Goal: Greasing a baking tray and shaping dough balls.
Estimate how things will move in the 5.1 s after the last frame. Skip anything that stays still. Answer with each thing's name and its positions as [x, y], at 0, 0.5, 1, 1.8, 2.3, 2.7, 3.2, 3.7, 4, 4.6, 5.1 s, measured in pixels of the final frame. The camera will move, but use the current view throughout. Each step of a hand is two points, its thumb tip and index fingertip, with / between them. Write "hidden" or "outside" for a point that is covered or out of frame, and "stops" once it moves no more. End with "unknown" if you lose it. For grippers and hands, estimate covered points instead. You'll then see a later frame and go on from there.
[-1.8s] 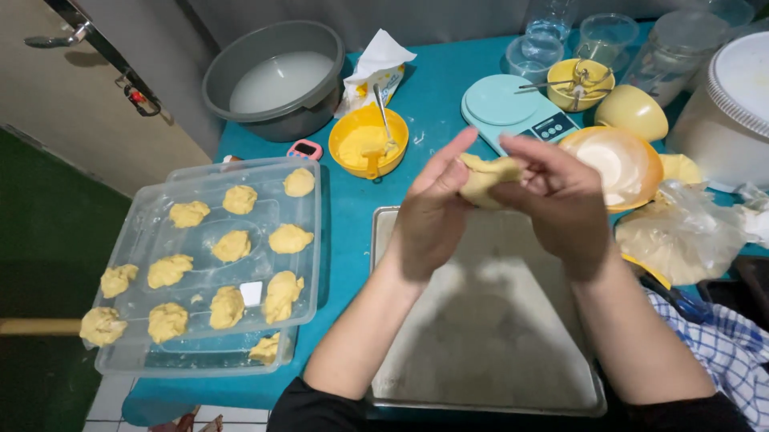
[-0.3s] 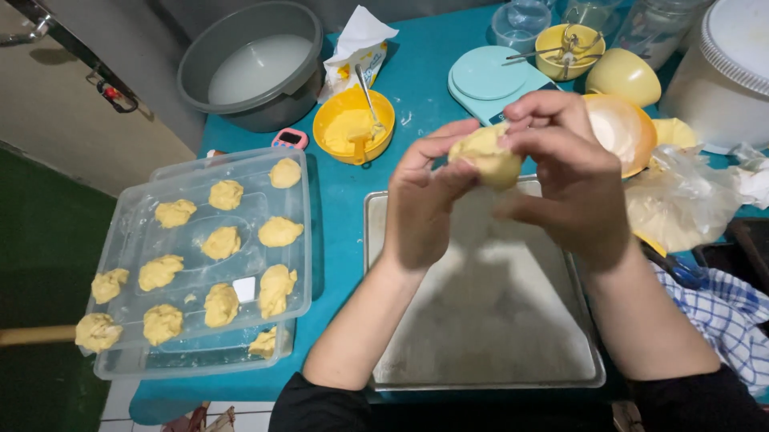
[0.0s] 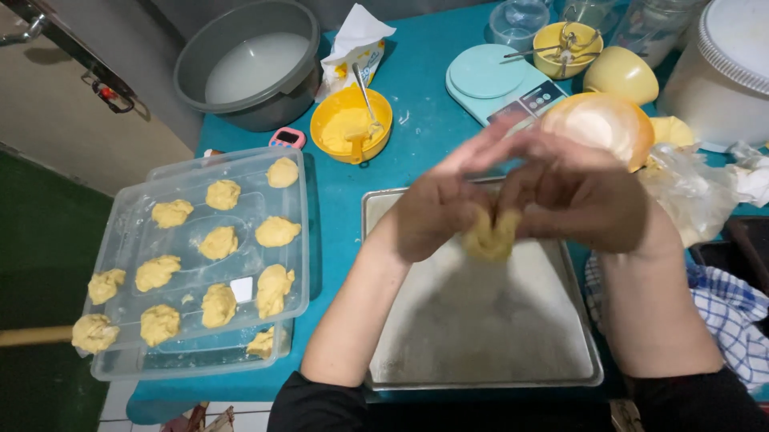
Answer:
yellow dough ball: [490, 235] [486, 164] [502, 200] [501, 239] [490, 192] [492, 182] [483, 225] [486, 260] [487, 282] [466, 276] [468, 277]
left hand: [469, 202]/[485, 127] [473, 174]/[469, 144] [476, 233]/[466, 107] [498, 245]/[498, 131] [477, 196]/[477, 175] [492, 210]/[480, 174] [451, 179]/[507, 170] [424, 229]/[459, 199] [477, 250]/[498, 225] [454, 238]/[479, 230] [456, 237]/[481, 230]
right hand: [522, 201]/[527, 148] [505, 184]/[509, 164] [517, 217]/[514, 197] [527, 260]/[504, 232] [511, 234]/[512, 160] [508, 218]/[514, 192] [463, 245]/[451, 160] [428, 292]/[406, 182] [453, 250]/[411, 184] [571, 147]/[554, 125] [579, 120]/[582, 124]

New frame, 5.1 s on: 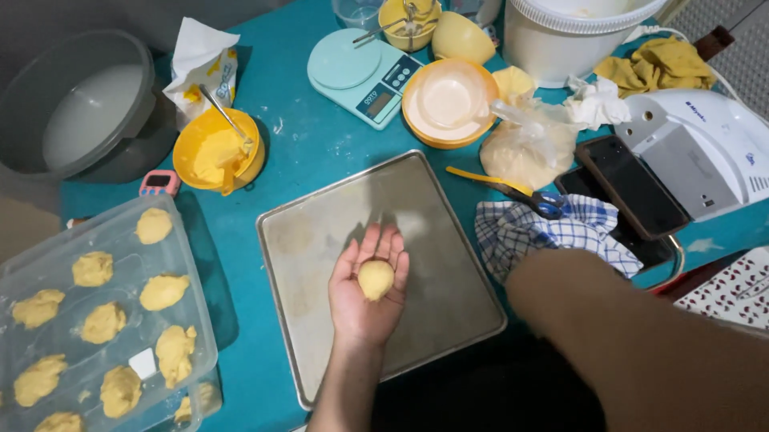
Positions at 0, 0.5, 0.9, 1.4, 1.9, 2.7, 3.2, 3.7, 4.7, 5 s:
yellow dough ball: [375, 280] [377, 279] [374, 279] [364, 284] [392, 240] [435, 157] [383, 232] hidden hidden hidden
small clear plastic cup: [449, 100] [441, 102] [433, 113] [318, 134] [324, 166] stops
left hand: [353, 243]/[375, 229] [353, 247]/[376, 229] [352, 249]/[373, 231] [343, 253]/[365, 236] [376, 212]/[393, 200] [420, 136]/[436, 121] [345, 193]/[374, 158] [348, 242]/[370, 204] [374, 260]/[389, 219] [374, 265]/[388, 222]
right hand: [415, 108]/[425, 108] [434, 130]/[454, 117] [451, 126]/[460, 122] [344, 157]/[345, 153] [452, 132]/[454, 127] [412, 126]/[426, 130] [367, 216]/[355, 158] [349, 247]/[298, 167] [404, 234]/[385, 218] [445, 262]/[432, 246]

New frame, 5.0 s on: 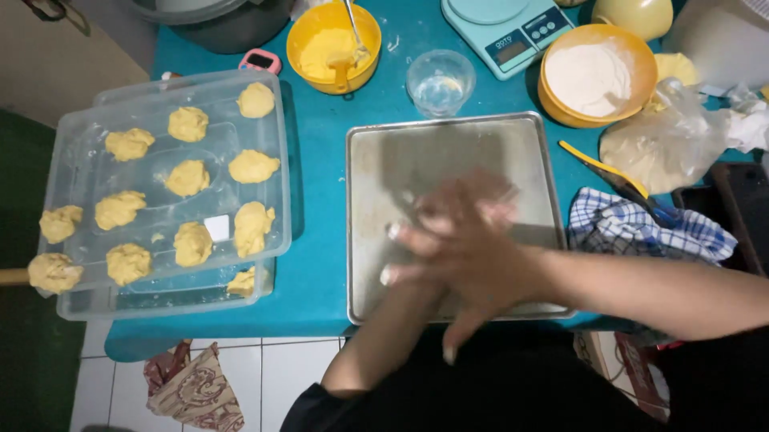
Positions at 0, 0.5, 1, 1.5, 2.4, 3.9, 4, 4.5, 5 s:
yellow dough ball: hidden [468, 192] hidden hidden hidden hidden hidden [449, 221] [455, 224]
left hand: [457, 200]/[481, 162] [483, 224]/[487, 174] [436, 202]/[477, 182] [436, 199]/[485, 172] [451, 198]/[491, 178] [456, 236]/[477, 208] [453, 238]/[474, 206] [442, 179]/[491, 169] [439, 175]/[497, 169]
right hand: [518, 223]/[516, 201] [481, 177]/[493, 122] [447, 197]/[434, 106] [445, 195]/[439, 106] [444, 210]/[414, 136] [454, 244]/[422, 191] [439, 270]/[405, 195] [492, 221]/[484, 132] [475, 242]/[468, 221]

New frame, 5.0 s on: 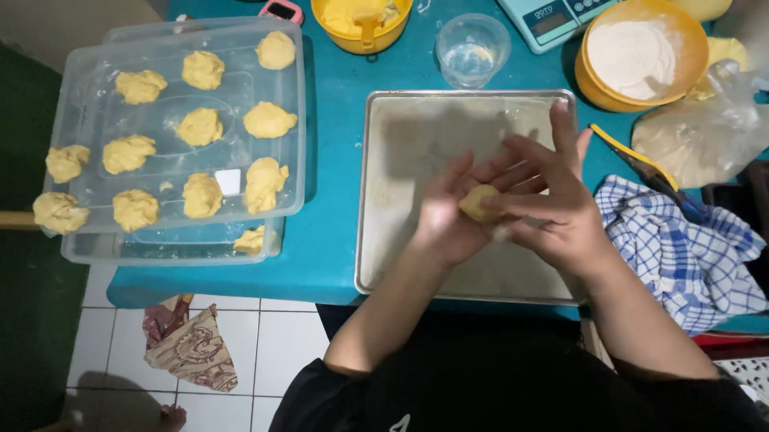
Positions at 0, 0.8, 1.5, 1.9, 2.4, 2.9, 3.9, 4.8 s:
yellow dough ball: [479, 203] [482, 217] [475, 199] [467, 207] [466, 226] [435, 196] [388, 113] [391, 108]
left hand: [467, 150]/[530, 148] [471, 159]/[528, 168] [452, 158]/[506, 143] [461, 165]/[512, 151] [442, 149]/[477, 129] [399, 138]/[465, 115] [340, 86]/[355, 72] [347, 84]/[365, 74]
right hand: [498, 223]/[495, 199] [481, 240]/[480, 222] [467, 220]/[470, 204] [482, 240]/[467, 218] [470, 239]/[452, 216] [444, 220]/[425, 181] [389, 107]/[384, 96] [441, 53]/[442, 29]

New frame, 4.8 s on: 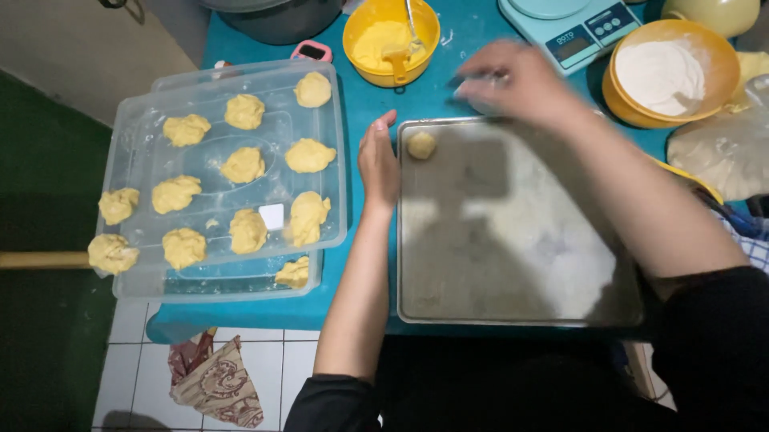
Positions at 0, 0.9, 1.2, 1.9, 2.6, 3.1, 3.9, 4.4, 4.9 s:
yellow dough lump: [186, 130] [186, 130] [187, 122] [178, 113] [171, 123] [173, 124] [171, 125] [160, 124] [106, 82]
left hand: [379, 125]/[394, 114] [387, 122]/[351, 98] [379, 121]/[318, 107] [381, 128]/[328, 106] [369, 123]/[331, 103] [362, 118]/[329, 99] stops
right hand: [469, 94]/[469, 72] [201, 136]/[174, 117] [200, 118]/[191, 115] [181, 113]/[179, 99] [131, 111]/[119, 76] [163, 121]/[159, 108] [183, 124]/[168, 115] [162, 142]/[161, 124] [77, 66]/[93, 72]

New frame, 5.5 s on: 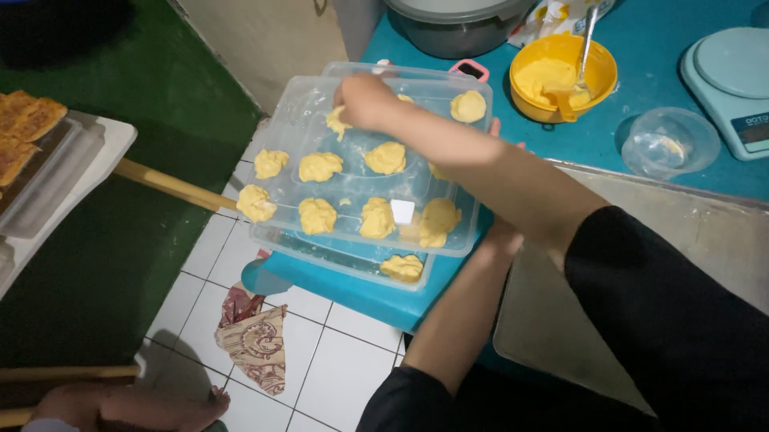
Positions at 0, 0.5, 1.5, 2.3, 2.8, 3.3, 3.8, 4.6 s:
yellow dough lump: [339, 120] [434, 116] [707, 227] [723, 261] [704, 222] [707, 238] [727, 244] outside
left hand: [542, 165]/[496, 130] [541, 157]/[520, 132] [694, 222]/[703, 192] [696, 260]/[709, 204] [669, 231]/[672, 213] [691, 214]/[700, 205] [724, 221]/[743, 223] outside
right hand: [342, 118]/[339, 106] [430, 99]/[412, 72] [726, 230]/[741, 197] [735, 278]/[725, 256] [748, 242]/[745, 211] [755, 245]/[748, 219] outside outside

